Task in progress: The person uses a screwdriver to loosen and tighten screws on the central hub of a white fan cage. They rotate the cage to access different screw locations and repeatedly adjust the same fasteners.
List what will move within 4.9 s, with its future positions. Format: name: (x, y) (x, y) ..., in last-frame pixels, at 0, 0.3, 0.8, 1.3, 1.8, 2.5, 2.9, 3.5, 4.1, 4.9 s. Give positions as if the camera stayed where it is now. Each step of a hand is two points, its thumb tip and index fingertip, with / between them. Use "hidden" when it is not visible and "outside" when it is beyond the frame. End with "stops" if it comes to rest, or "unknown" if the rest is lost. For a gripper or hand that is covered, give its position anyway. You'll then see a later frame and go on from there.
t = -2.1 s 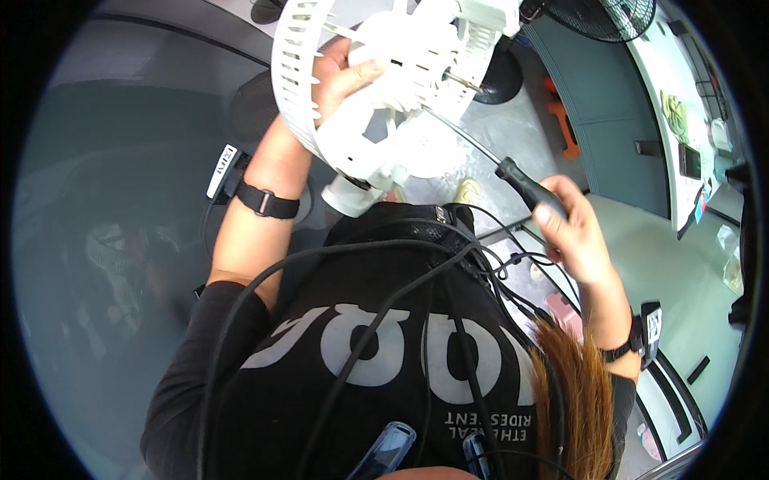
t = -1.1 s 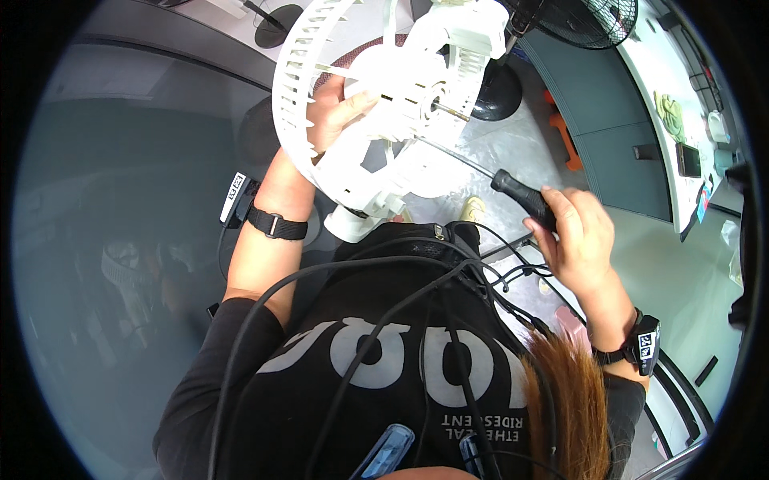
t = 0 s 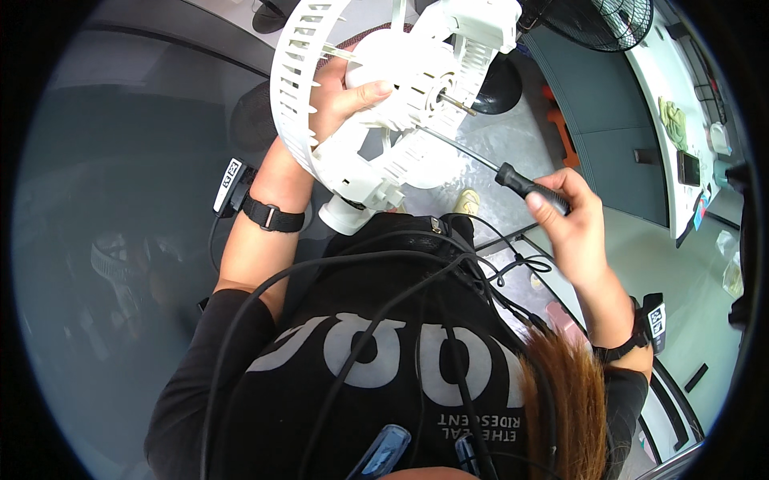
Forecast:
white fan head with cage frame: (400, 82) (401, 84) (401, 84) (401, 81) (391, 83) (289, 133) (289, 136) (330, 120) (296, 130) (373, 99)
black and yellow screwdriver: (505, 174) (499, 183) (506, 171) (503, 187) (651, 175) (699, 150) (700, 147) (700, 146) (701, 145) hidden
left hand: (390, 87)/(395, 58) (389, 90)/(393, 56) (392, 91)/(398, 58) (384, 94)/(389, 57) (340, 77)/(358, 53) (228, 200)/(223, 190) (232, 213)/(237, 199) (233, 227)/(230, 208) (212, 252)/(209, 234) (259, 214)/(258, 201)
right hand: (526, 196)/(535, 195) (527, 221)/(537, 200) (540, 177)/(538, 188) (521, 224)/(536, 200) (647, 201)/(646, 201) (702, 164)/(704, 158) (694, 154)/(693, 150) (686, 128)/(688, 126) (693, 149)/(694, 151) (695, 118)/(692, 116)

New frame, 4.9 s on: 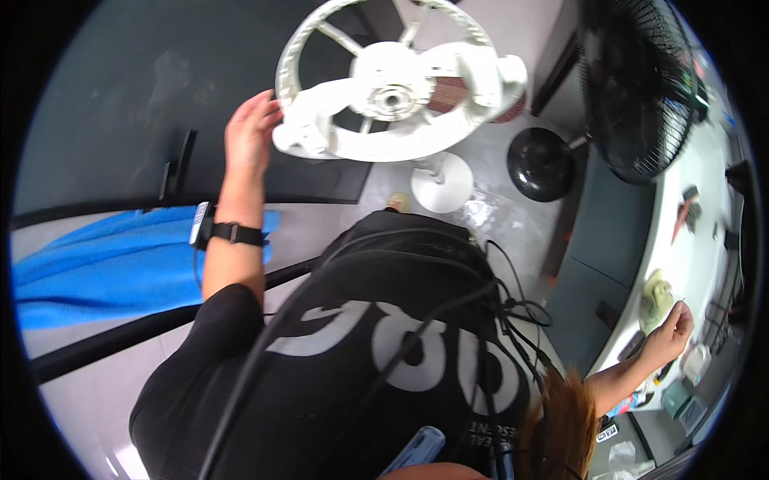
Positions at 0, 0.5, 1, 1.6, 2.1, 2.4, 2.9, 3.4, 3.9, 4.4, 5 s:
white fan head with cage frame: (390, 84) (389, 85) (385, 86) (395, 91) (390, 89) (385, 91) (383, 90) (382, 89) (385, 90) (392, 90) (406, 93)
small metal screw: (682, 301) (375, 156) (353, 148) (353, 113) (363, 110) (360, 116) (353, 116) (359, 116) (353, 119) hidden hidden
left hand: (262, 99)/(271, 94) (283, 120)/(297, 86) (301, 141)/(303, 77) (295, 125)/(325, 102) (299, 131)/(328, 103) (302, 136)/(331, 104) (305, 140)/(333, 102) (306, 141)/(334, 104) (308, 145)/(333, 105) (307, 143)/(330, 106) (309, 143)/(324, 109)
right hand: (680, 305)/(678, 303) (380, 164)/(383, 161) (351, 149)/(357, 151) (349, 113)/(347, 116) (351, 117)/(349, 117) (346, 124)/(348, 120) (347, 118)/(345, 123) (352, 118)/(346, 132) (345, 122)/(345, 134) (343, 122)/(340, 128) (344, 136)/(339, 132)

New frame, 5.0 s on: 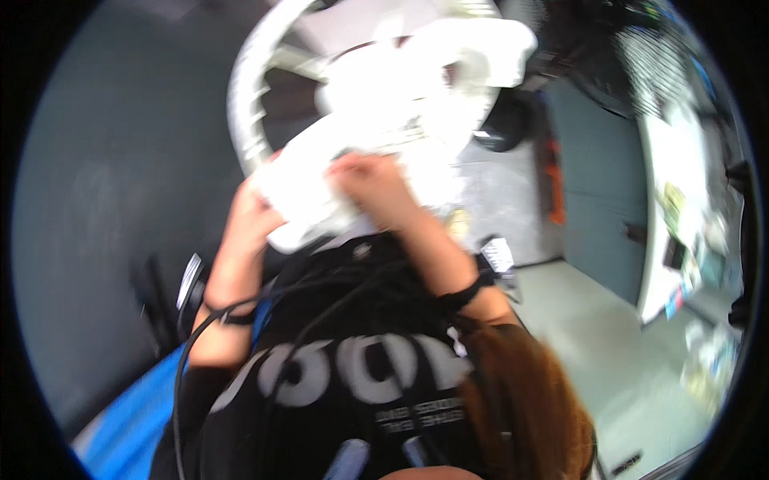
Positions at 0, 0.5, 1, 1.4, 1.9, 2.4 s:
white fan head with cage frame: (382, 102) (329, 93) (273, 107) (261, 112) (295, 105) (366, 98)
left hand: (297, 208)/(288, 158) (193, 165)/(251, 134) (169, 182)/(206, 172) (163, 188)/(197, 175) (164, 190)/(205, 172) (215, 33)/(261, 33)
right hand: (331, 181)/(322, 179) (682, 231)/(680, 230) (682, 231)/(681, 232) (703, 233)/(703, 227) (725, 259)/(730, 249) (486, 111)/(481, 97)

